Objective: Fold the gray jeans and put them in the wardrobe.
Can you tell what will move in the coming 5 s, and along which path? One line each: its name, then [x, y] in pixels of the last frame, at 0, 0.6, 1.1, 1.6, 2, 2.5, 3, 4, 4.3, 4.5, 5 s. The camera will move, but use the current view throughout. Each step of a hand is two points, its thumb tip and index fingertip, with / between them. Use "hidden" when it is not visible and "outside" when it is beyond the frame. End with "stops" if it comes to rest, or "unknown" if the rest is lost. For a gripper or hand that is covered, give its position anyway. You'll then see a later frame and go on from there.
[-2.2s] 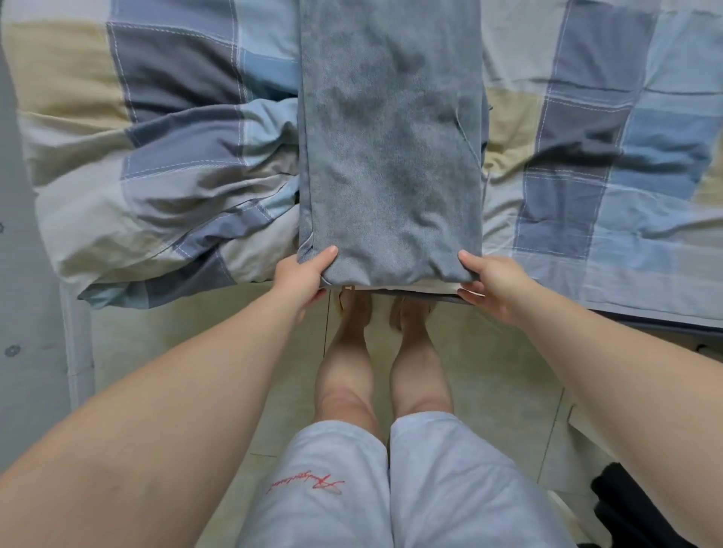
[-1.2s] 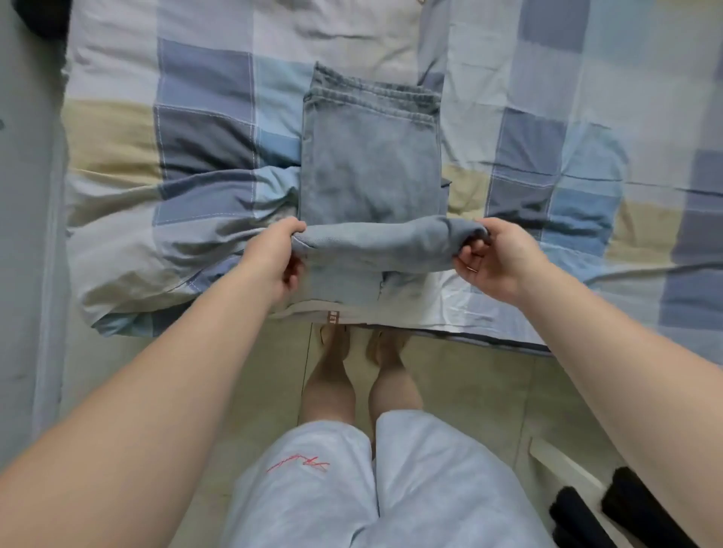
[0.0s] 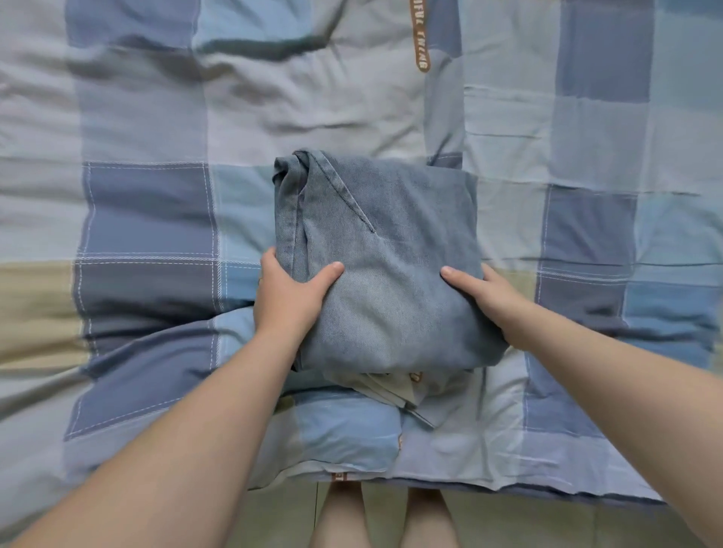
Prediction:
gray jeans: [386, 266] [390, 284] [386, 418] outside outside hidden hidden hidden outside outside outside
left hand: [343, 261]/[285, 248] [346, 271]/[317, 285] [324, 407]/[319, 451] outside unknown
right hand: [438, 273]/[440, 264] [436, 264]/[441, 264] [442, 395]/[435, 390] outside unknown

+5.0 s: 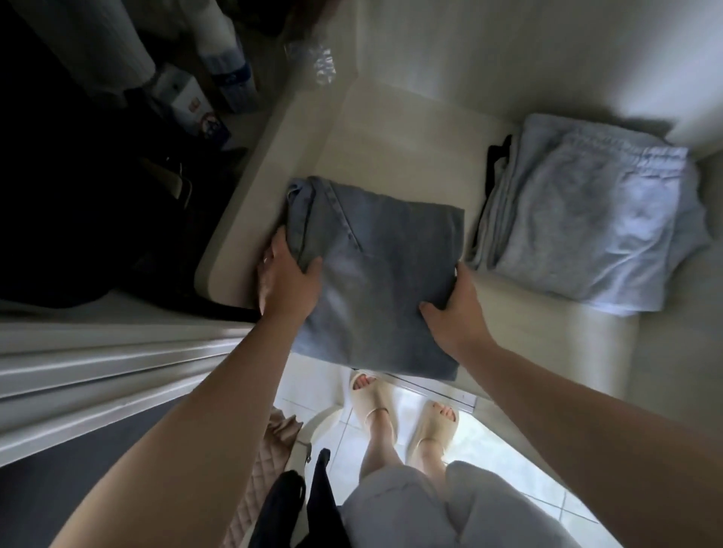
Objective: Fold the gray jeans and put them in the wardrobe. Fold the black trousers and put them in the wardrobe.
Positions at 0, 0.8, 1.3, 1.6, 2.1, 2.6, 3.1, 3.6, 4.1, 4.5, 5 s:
gray jeans: [375, 277] [375, 253] [412, 157] [410, 156] [411, 154] [411, 154] [411, 154] [411, 154] [411, 154] [411, 154] hidden
black trousers: [288, 514] [288, 514] [288, 514] [288, 514] [288, 514] [288, 514] [288, 514] [288, 514] outside outside outside
left hand: [319, 259]/[283, 232] [326, 330]/[340, 285] [360, 211]/[376, 175] [369, 221]/[373, 183] [401, 342]/[381, 307] [346, 483]/[298, 410] outside outside outside unknown
right hand: [423, 304]/[452, 264] [395, 345]/[392, 291] [424, 226]/[431, 178] [430, 230]/[432, 183] [440, 348]/[447, 296] [425, 481]/[416, 397] outside outside outside unknown

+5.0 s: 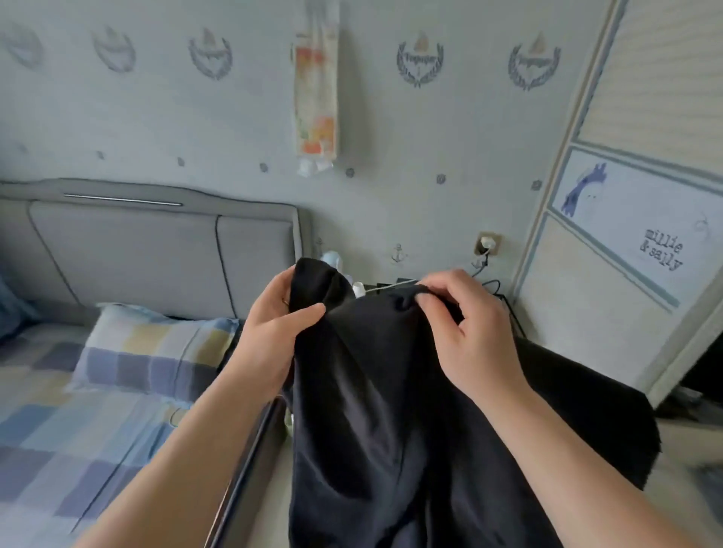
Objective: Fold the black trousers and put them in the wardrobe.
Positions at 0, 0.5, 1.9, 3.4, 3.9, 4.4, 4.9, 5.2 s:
black trousers: [412, 429] [193, 315] outside outside outside outside outside outside
left hand: [323, 313]/[319, 274] outside outside outside outside outside outside outside
right hand: [423, 292]/[421, 294] outside/[1, 67] outside outside outside outside outside outside

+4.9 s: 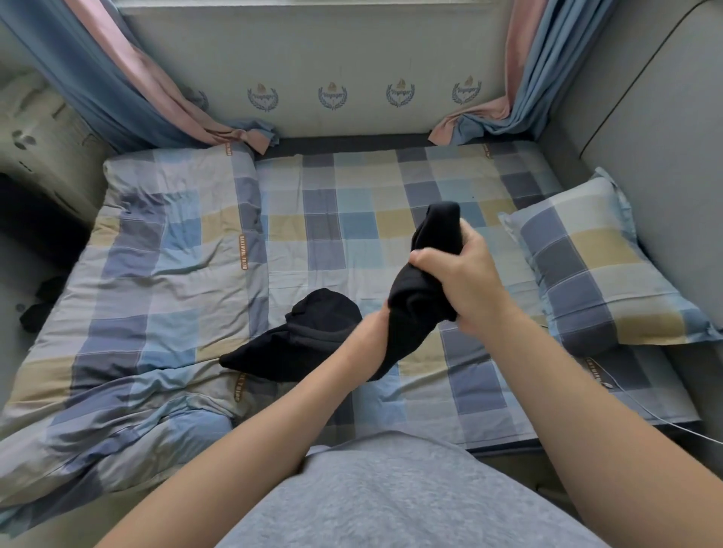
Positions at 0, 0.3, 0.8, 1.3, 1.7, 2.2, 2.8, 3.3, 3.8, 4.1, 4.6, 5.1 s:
black trousers: [401, 316] [395, 298] [347, 347] [379, 348] [383, 350] [375, 343] [388, 346] [357, 364] [402, 353] [409, 360] [392, 359] [390, 344]
left hand: [404, 320]/[413, 321] [398, 326]/[386, 349] [341, 234]/[354, 271] [385, 289]/[382, 280] [376, 309]/[384, 312] [355, 232]/[353, 242] [357, 285]/[360, 284] [348, 273]/[351, 278] [374, 327]/[344, 281] [393, 324]/[382, 297] [332, 309]/[344, 306] [237, 310]/[252, 309]
right hand: [410, 256]/[421, 241] [431, 189]/[435, 192] [338, 368]/[332, 344] [393, 260]/[379, 274] [394, 246]/[383, 249] [384, 320]/[383, 316] [390, 286]/[399, 277] [374, 340]/[373, 332] [426, 283]/[416, 284] [401, 284]/[390, 281] [401, 290]/[400, 294] [490, 293]/[475, 289]

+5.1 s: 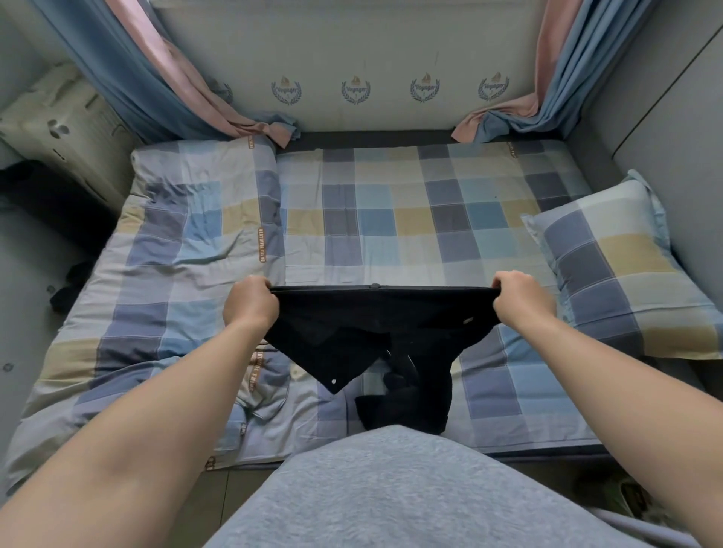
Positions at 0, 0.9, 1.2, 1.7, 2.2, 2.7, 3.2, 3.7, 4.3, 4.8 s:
black trousers: [407, 345] [408, 354] [408, 338] [398, 307] [369, 61] outside outside outside hidden hidden
left hand: [256, 303]/[271, 303] [263, 338]/[275, 332] [265, 315]/[273, 315] [248, 266]/[250, 277] outside outside outside outside outside outside
right hand: [512, 298]/[497, 294] [491, 318]/[482, 313] [481, 294]/[478, 287] [506, 242]/[513, 247] outside outside outside outside outside outside

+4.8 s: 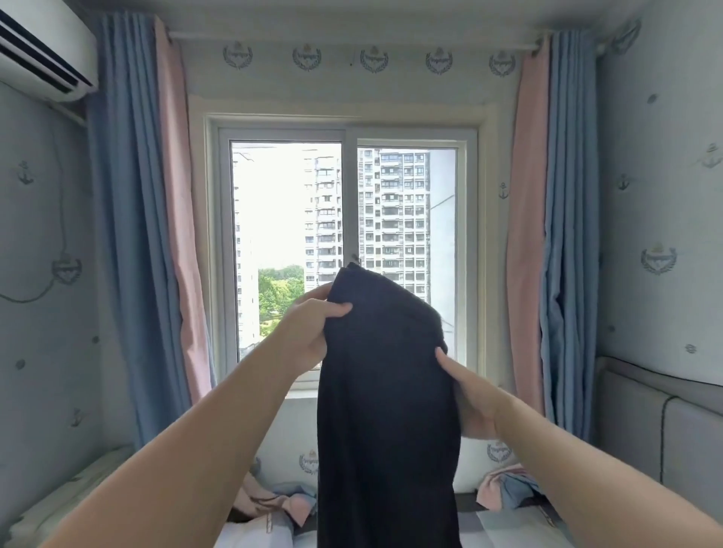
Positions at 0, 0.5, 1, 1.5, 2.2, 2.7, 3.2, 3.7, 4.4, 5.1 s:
black trousers: [387, 429] [310, 406] [184, 469] hidden outside outside outside outside outside outside
left hand: [347, 315]/[357, 291] [230, 236]/[228, 215] [39, 24]/[35, 12] unknown
right hand: [421, 354]/[398, 381] [371, 270]/[372, 265] [357, 61]/[359, 49] unknown

